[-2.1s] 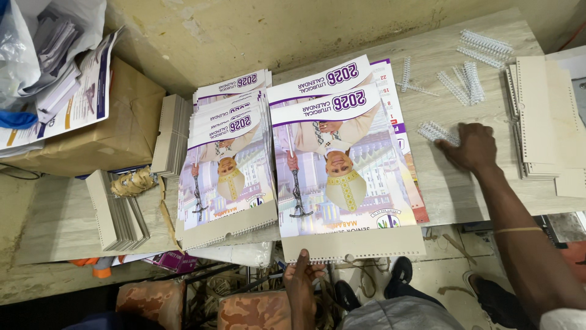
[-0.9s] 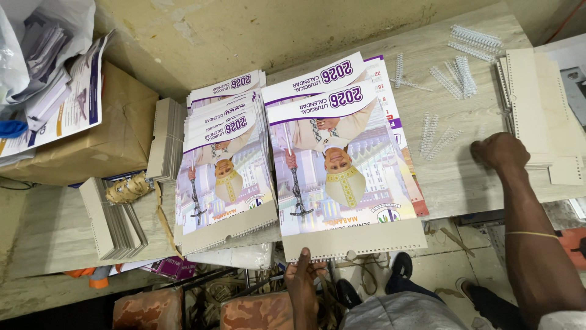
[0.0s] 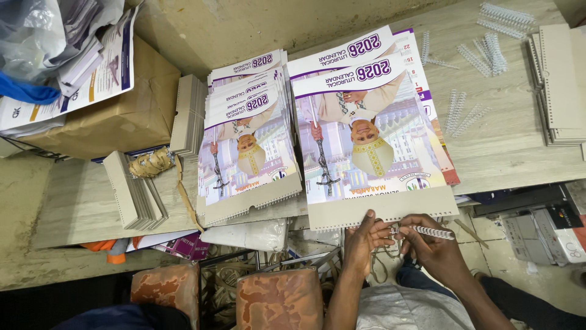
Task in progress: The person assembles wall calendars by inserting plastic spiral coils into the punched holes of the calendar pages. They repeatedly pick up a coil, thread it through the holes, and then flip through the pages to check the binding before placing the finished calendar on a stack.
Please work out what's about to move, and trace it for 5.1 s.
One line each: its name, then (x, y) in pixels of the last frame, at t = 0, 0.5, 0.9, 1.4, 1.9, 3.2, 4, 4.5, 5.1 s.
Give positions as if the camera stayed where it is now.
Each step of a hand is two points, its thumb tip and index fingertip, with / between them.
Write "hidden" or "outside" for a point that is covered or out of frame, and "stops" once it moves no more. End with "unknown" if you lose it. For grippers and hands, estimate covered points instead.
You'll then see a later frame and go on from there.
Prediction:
2026 calendar with cardboard header: (368, 142) (371, 142) (368, 144) (371, 143) (368, 142) (249, 150) stops
2026 calendar page set: (341, 54) (341, 54) (341, 54) (341, 54) (341, 54) (341, 54) (370, 115) (366, 114) (362, 111)
white spiral coil: (430, 232) (425, 231) (423, 219) (428, 211) (419, 211) (274, 201) hidden hidden hidden
left hand: (372, 213)/(385, 223) (371, 213)/(382, 220) (377, 215)/(386, 221) (397, 219)/(398, 227) (394, 215)/(402, 218) (211, 208)/(215, 215) (361, 193)/(356, 190) (357, 193)/(350, 184) (356, 192)/(351, 181)
right hand: (403, 230)/(401, 229) (395, 224)/(395, 225) (394, 221)/(415, 224) (403, 213)/(410, 224) (440, 202)/(439, 207) (269, 197)/(269, 212) (368, 244)/(363, 243) (400, 173)/(416, 176) (387, 184)/(420, 189)

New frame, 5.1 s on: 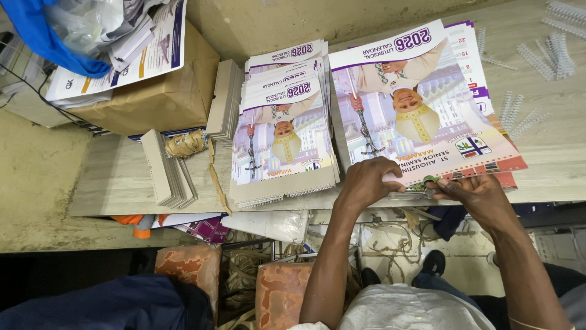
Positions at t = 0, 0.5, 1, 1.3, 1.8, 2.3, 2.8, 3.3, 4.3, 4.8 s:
2026 calendar page set: (412, 108) (412, 105) (412, 107) (396, 111) (413, 113) (416, 113) (416, 114) (411, 108) (413, 104) (415, 106)
left hand: (404, 191)/(399, 179) (391, 176)/(391, 174) (400, 170)/(391, 175) (427, 138)/(418, 146) (418, 144)/(392, 158) (419, 146)/(397, 160) (422, 148)/(410, 159) (415, 142)/(419, 154) (410, 149)/(413, 131) (420, 144)/(429, 139)
right hand: (440, 185)/(480, 193) (415, 185)/(420, 183) (505, 132)/(481, 120) (424, 189)/(415, 162) (467, 158)/(483, 139) (497, 187)/(505, 152) (508, 185)/(511, 174) (419, 178)/(423, 150) (451, 163)/(449, 140) (463, 165)/(484, 138)

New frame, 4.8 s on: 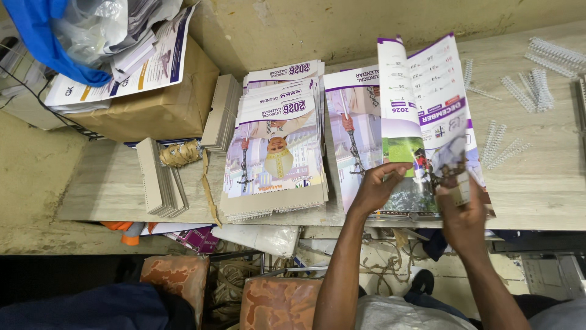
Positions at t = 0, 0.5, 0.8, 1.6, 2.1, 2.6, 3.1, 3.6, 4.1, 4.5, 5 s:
2026 calendar page set: (401, 133) (404, 136) (404, 135) (400, 129) (402, 131) (406, 133) (409, 135) (402, 130) (415, 135) (399, 131) (447, 68)
left hand: (403, 170)/(412, 166) (402, 170)/(388, 140) (402, 173)/(393, 144) (408, 181)/(410, 181) (407, 183)/(407, 183) (410, 179)/(407, 179) (414, 176)/(410, 179) (414, 178)/(407, 179) (418, 176)/(410, 180) (385, 165)/(376, 146) (376, 87)/(372, 84)
right hand: (441, 194)/(462, 169) (398, 206)/(401, 189) (409, 197)/(422, 187) (407, 210)/(415, 188) (409, 215)/(426, 179) (432, 201)/(439, 186) (417, 196)/(426, 200) (449, 180)/(452, 168) (468, 167)/(496, 146) (452, 132)/(449, 127) (516, 88)/(519, 94)

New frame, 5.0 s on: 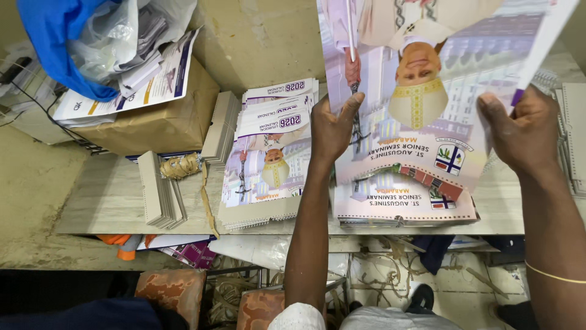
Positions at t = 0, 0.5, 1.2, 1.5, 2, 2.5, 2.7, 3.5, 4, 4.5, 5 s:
2026 calendar page set: (421, 78) (424, 116) (416, 111) (415, 96) (417, 103) (390, 164) (387, 168) (387, 168) (388, 165) stops
punched cardboard strip: hidden hidden hidden hidden hidden (580, 128) (583, 134) outside (427, 243) (424, 221) (403, 221)
left hand: (359, 95)/(356, 93) (349, 120)/(344, 108) (351, 146)/(347, 135) (356, 152)/(356, 158) (353, 175)/(348, 185) (339, 236)/(343, 242) (335, 238)/(337, 243) (336, 237)/(342, 242) (338, 231)/(342, 232) (325, 224)/(332, 239) (329, 228)/(328, 244)
right hand: (484, 95)/(487, 101) (497, 112)/(505, 107) (468, 148)/(463, 149) (464, 145)/(462, 147) (472, 146)/(470, 136) (560, 181)/(556, 158) (575, 187)/(570, 171) outside (508, 229)/(505, 222) (503, 223)/(502, 218) (481, 223)/(482, 222)

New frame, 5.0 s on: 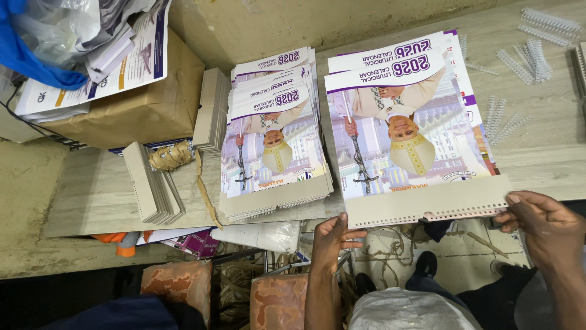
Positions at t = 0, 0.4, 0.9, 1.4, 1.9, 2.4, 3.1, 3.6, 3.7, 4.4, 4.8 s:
white spiral coil: (509, 129) (509, 129) (509, 129) (559, 93) (554, 147) (549, 122) (399, 221) (374, 224) (374, 223) (384, 223) (380, 224)
left hand: (345, 215)/(345, 231) (345, 215)/(346, 230) (345, 217)/(351, 217) (343, 218)/(345, 215) (343, 219)/(343, 219) (344, 217)/(347, 216) (347, 216)/(352, 214) (346, 215)/(353, 222) (347, 215)/(353, 221) (358, 221)/(357, 214) (362, 222)/(359, 216)
right hand: (510, 197)/(511, 196) (500, 197)/(502, 197) (541, 135)/(532, 133) (554, 105)/(559, 99) (576, 135)/(585, 147) (539, 130)/(525, 135) (391, 231)/(378, 223) (383, 231)/(362, 227) (384, 232)/(364, 228) (387, 226)/(383, 227) (397, 217)/(400, 224)

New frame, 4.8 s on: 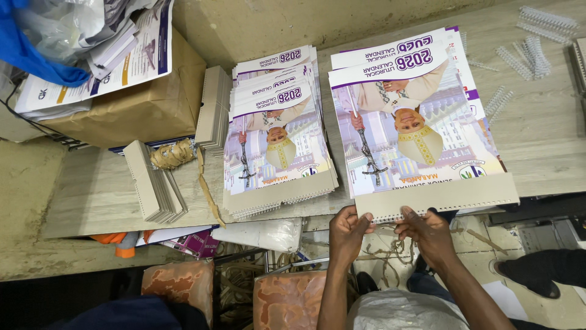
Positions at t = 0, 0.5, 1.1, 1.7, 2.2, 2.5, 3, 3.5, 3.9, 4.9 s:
punched cardboard strip: (436, 198) (438, 193) (435, 191) (419, 200) (421, 201) (420, 200) (418, 201) (418, 200) (414, 200) (414, 196)
white spiral coil: (388, 218) (392, 215) (399, 214) (380, 221) (379, 222) (377, 221) (378, 221) (377, 221) (375, 220) (374, 214)
white spiral coil: (495, 103) (495, 103) (495, 103) (544, 102) (518, 135) (500, 157) (463, 202) (452, 212) (448, 209) (453, 205)
white spiral coil: (502, 105) (502, 105) (502, 105) (519, 102) (567, 89) stops
left hand: (371, 216)/(367, 211) (373, 212)/(365, 209) (382, 213)/(390, 217) (365, 216)/(368, 224) (391, 211)/(399, 221) (392, 210)/(402, 222) (424, 203)/(424, 213) (423, 201)/(430, 210) (424, 203)/(432, 211) (434, 204)/(432, 220)
right hand: (405, 211)/(408, 218) (418, 203)/(420, 213) (515, 137)/(507, 146) (536, 120)/(546, 126) (535, 128)/(541, 144) (554, 136)/(556, 138) (483, 216)/(464, 204) (458, 221)/(446, 216) (453, 218)/(431, 212) (478, 191)/(474, 200)

